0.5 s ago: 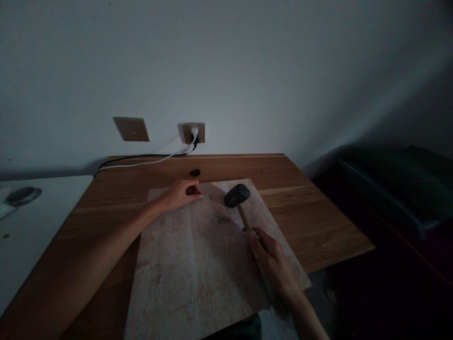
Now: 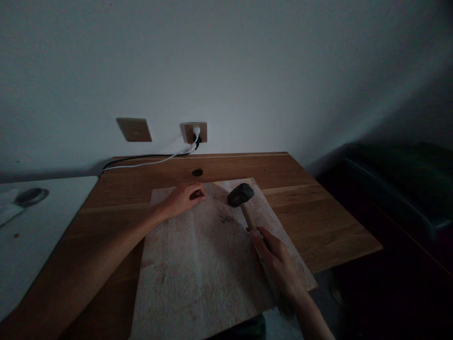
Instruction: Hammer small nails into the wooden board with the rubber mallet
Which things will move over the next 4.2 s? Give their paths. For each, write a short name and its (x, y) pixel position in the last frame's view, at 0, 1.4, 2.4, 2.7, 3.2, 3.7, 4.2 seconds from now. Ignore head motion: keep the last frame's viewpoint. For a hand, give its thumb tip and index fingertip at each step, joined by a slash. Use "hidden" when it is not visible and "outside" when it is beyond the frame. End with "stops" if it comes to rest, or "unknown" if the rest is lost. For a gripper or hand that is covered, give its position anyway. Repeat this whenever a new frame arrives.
rubber mallet with black head: (255, 234) (231, 226) (256, 237) (256, 237) (258, 236) (257, 236) (223, 228)
left hand: (203, 198)/(201, 198) (201, 199)/(208, 185) (219, 217)/(227, 221) (194, 196)/(199, 196) (192, 199)/(197, 197) (195, 199)/(199, 195) (192, 201)/(199, 190)
right hand: (251, 230)/(245, 234) (223, 222)/(222, 227) (251, 237)/(249, 236) (254, 234)/(250, 235) (256, 234)/(250, 236) (252, 235)/(249, 235) (216, 227)/(216, 227)

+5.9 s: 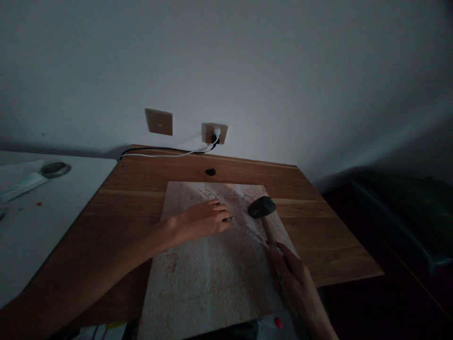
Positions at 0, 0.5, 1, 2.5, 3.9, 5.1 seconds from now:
rubber mallet with black head: (273, 248) (273, 248) (273, 248) (272, 248) (226, 226) (263, 243)
small metal nail: hidden (225, 216) (222, 216) (201, 194) (200, 193) hidden
left hand: (224, 223)/(220, 229) (216, 219)/(213, 225) (214, 217)/(212, 225) (201, 196)/(199, 197) (198, 197)/(205, 185) (203, 201)/(210, 201)
right hand: (271, 247)/(266, 245) (270, 248)/(266, 245) (270, 247)/(266, 245) (271, 247)/(266, 244) (220, 224)/(218, 223) (263, 241)/(255, 243)

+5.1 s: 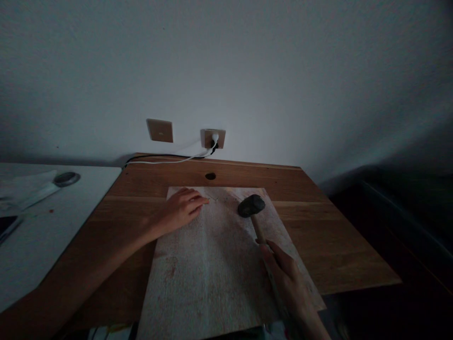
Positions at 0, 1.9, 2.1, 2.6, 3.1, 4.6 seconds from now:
rubber mallet with black head: (263, 247) hidden (262, 246) (237, 235) (219, 229) (346, 244)
small metal nail: hidden (190, 201) (193, 200) (194, 198) (191, 200) (279, 197)
left hand: (202, 206)/(209, 205) (191, 201)/(193, 203) (192, 202)/(194, 203) (190, 202)/(195, 197) (189, 202)/(193, 187) (176, 229)/(173, 217)

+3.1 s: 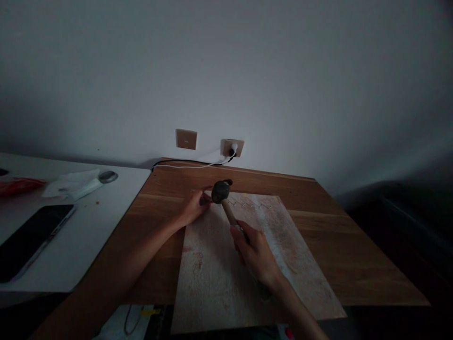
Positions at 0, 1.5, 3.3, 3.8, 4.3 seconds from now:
rubber mallet with black head: (237, 230) (365, 254) stops
small metal nail: (211, 201) (297, 204) stops
left hand: (210, 203)/(214, 190) (202, 226)/(198, 215) (242, 203)/(240, 197) (237, 212)/(240, 195) (238, 209)/(239, 195)
right hand: (231, 226)/(229, 234) (292, 297)/(289, 275) unknown

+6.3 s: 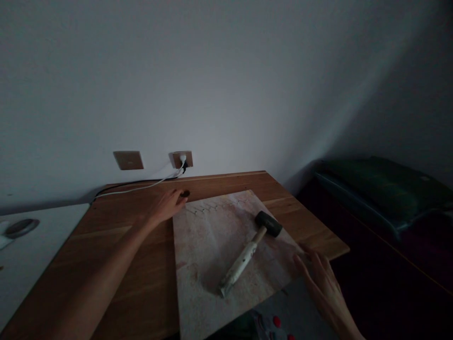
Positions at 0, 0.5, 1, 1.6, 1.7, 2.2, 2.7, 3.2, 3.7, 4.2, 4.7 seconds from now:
pale square wooden board: (230, 246) (180, 261) (178, 265) stops
small metal nail: (209, 209) (209, 209) (209, 209) (209, 209) (209, 209) (209, 209) (194, 209) (180, 210) hidden hidden hidden
small metal nail: (202, 211) (202, 211) (202, 211) (202, 211) (202, 211) (174, 213) hidden hidden hidden hidden hidden
small metal nail: (195, 212) (195, 212) (157, 218) (163, 214) (165, 214) hidden hidden hidden hidden hidden hidden
left hand: (186, 198)/(185, 195) (154, 203)/(150, 196) (147, 223)/(155, 221) (153, 216)/(158, 217) (157, 216)/(161, 216) (159, 217)/(167, 220) (170, 219)/(172, 220) (167, 214)/(171, 219) (178, 218)/(174, 219) (180, 212)/(182, 217) (179, 213)/(182, 218)
right hand: (298, 259)/(297, 246) (256, 265)/(252, 254) (246, 229)/(245, 227) (212, 213)/(215, 207) (211, 215)/(213, 213) (204, 214)/(206, 207) (196, 209)/(201, 209) (196, 218)/(192, 217) (185, 217)/(186, 211) (203, 213)/(196, 213) (209, 214)/(203, 214)

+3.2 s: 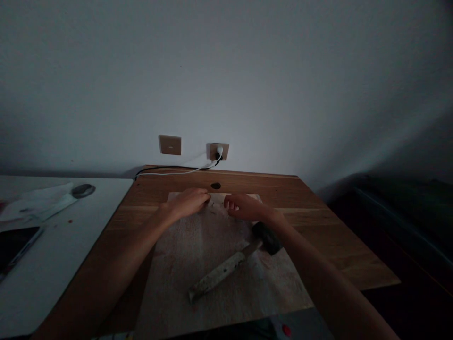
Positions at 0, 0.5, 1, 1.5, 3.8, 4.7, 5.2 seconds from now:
rubber mallet with black head: (240, 256) (240, 256) (240, 256) (240, 256) (240, 256) (240, 256) (288, 283)
pale square wooden board: (221, 252) (221, 252) (221, 252) (221, 252) (160, 252) (246, 263) (247, 261)
left hand: (202, 201)/(205, 206) (214, 207)/(209, 207) (215, 201)/(216, 206) (214, 202)/(215, 207) (78, 263)/(82, 263) (203, 249)/(208, 244) (218, 235)/(226, 239)
right hand: (230, 210)/(226, 209) (219, 207)/(219, 201) (239, 207)/(231, 205) (248, 209)/(241, 208) (234, 266)/(226, 255) (315, 274)/(309, 260) (283, 285)/(270, 288)

